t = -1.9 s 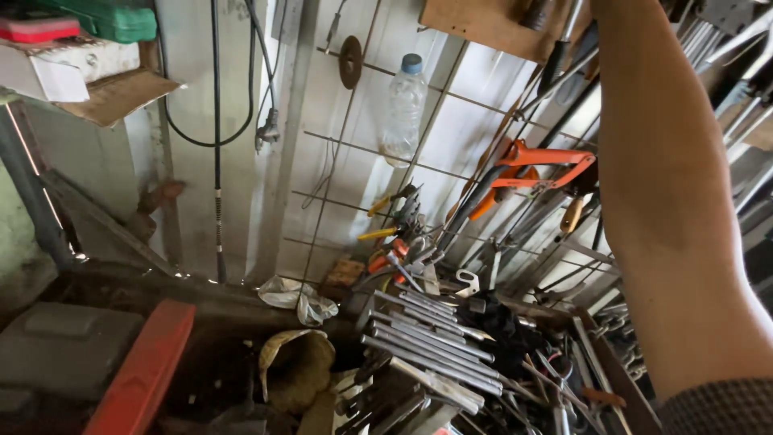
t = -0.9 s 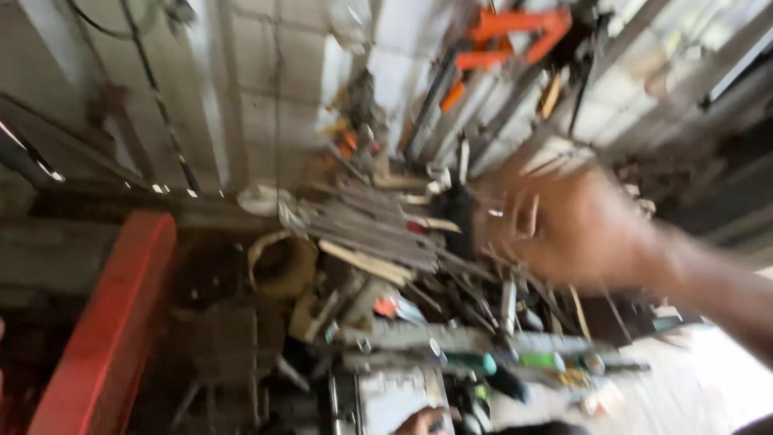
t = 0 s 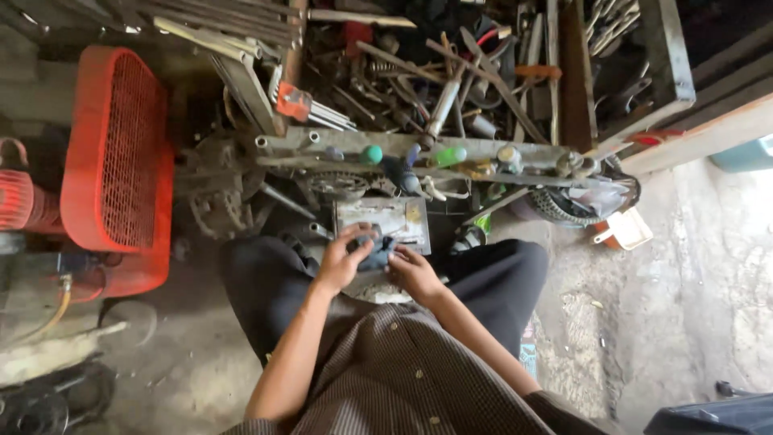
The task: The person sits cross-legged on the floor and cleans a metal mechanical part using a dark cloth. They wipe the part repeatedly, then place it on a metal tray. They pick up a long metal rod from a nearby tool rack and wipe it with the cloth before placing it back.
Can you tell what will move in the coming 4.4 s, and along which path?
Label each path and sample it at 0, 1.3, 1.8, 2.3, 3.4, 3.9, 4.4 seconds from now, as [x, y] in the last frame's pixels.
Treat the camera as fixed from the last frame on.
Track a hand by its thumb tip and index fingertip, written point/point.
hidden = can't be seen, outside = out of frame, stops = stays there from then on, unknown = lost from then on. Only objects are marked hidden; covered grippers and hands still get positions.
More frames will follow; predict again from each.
dark cloth: [373, 250] [398, 249] [400, 256] [402, 253] [401, 254] [401, 257] [394, 251]
right hand: [394, 255]/[389, 252] [391, 250]/[396, 239] [393, 247]/[401, 240] stops

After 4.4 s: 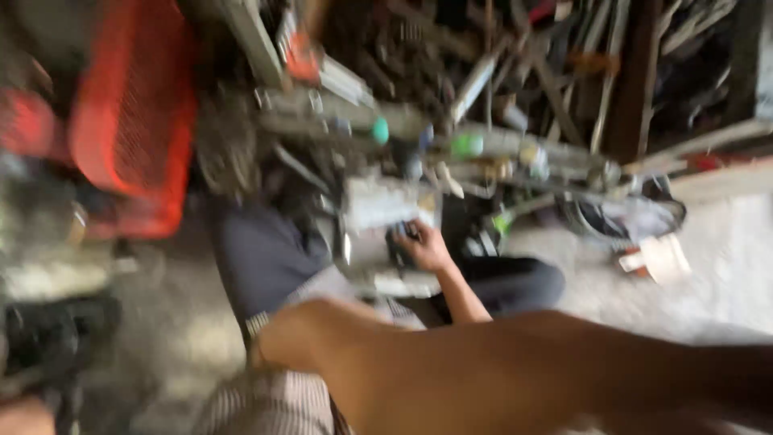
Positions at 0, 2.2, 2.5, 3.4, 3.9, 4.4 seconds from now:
dark cloth: [401, 240] [401, 223] [410, 213] [400, 208] stops
left hand: outside [403, 328]/[397, 326] [393, 290]/[391, 267] [435, 268]/[432, 232] [497, 96]/[453, 79] [475, 102]/[455, 90]
right hand: [399, 242]/[407, 236] [393, 233]/[396, 217] [401, 221]/[404, 208] [404, 227]/[399, 213] [401, 223]/[409, 223] [401, 220]/[407, 222]

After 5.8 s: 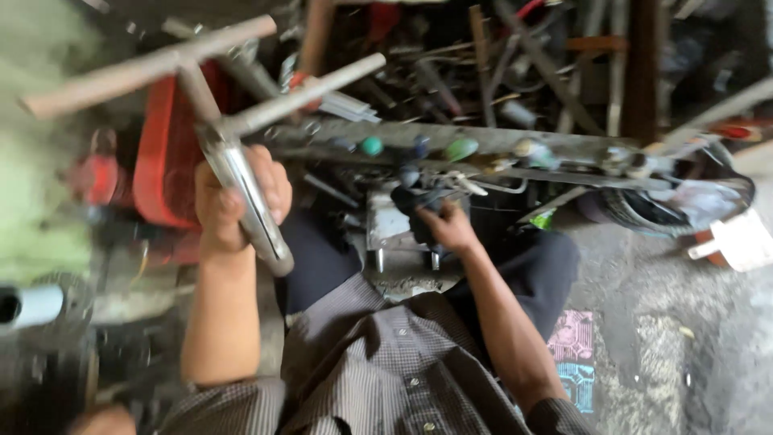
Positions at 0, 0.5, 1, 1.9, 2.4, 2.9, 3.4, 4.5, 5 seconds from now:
dark cloth: [420, 208] [381, 261] [348, 274] [341, 231] [340, 240] [434, 228] [362, 263] [376, 294] [364, 287]
metal T-handle puller tool: [227, 155] [276, 310] [299, 293] [332, 297] [326, 284] [300, 315] [324, 293] [279, 263] [270, 230]
left hand: [232, 203]/[264, 188] [293, 342]/[290, 312] [318, 325]/[313, 301] [333, 316]/[327, 293] [327, 308]/[315, 292] [303, 347]/[318, 309] [323, 316]/[334, 306] [265, 263]/[300, 270] [329, 268]/[338, 261]
right hand: [418, 213]/[418, 217] [414, 257]/[384, 249] [367, 267]/[338, 267] [375, 209]/[338, 221] [365, 212]/[348, 225] [458, 229]/[450, 217] [352, 281]/[363, 258] [371, 284]/[366, 298] [360, 287]/[360, 281]

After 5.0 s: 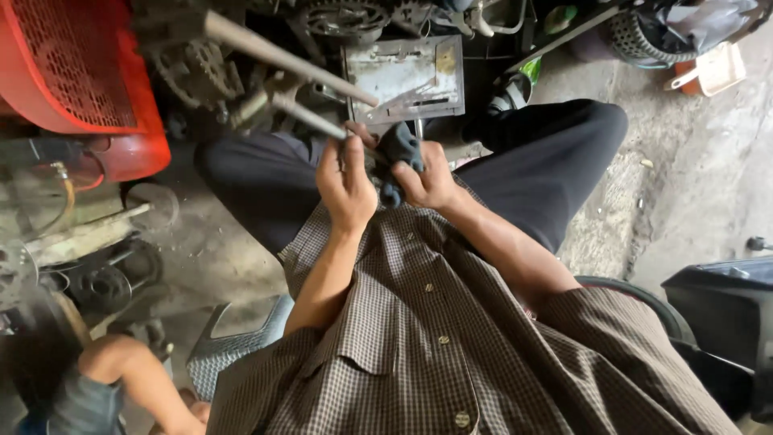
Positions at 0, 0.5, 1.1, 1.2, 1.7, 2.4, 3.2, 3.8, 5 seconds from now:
dark cloth: [396, 163] [397, 177] [395, 124] [396, 128] [415, 123] [444, 91] [434, 78] [461, 102] [431, 99]
metal T-handle puller tool: [275, 97] [268, 82] [349, 94] [359, 100] [402, 105] [410, 111] [401, 105] [398, 112] [393, 118]
left hand: [356, 145]/[362, 135] [328, 137]/[342, 134] [364, 157]/[360, 161] [372, 157]/[369, 159] [382, 145]/[400, 170] [390, 141]/[392, 170] [391, 142]/[397, 169] [388, 144]/[392, 175] [393, 142]/[401, 176]
right hand: [395, 163]/[386, 159] [396, 196]/[405, 169] [427, 110]/[402, 108] [413, 104]/[396, 109] [429, 94]/[428, 90] [447, 79]/[446, 80] [462, 57]/[433, 62] [471, 79]/[473, 78] [459, 59]/[428, 69]

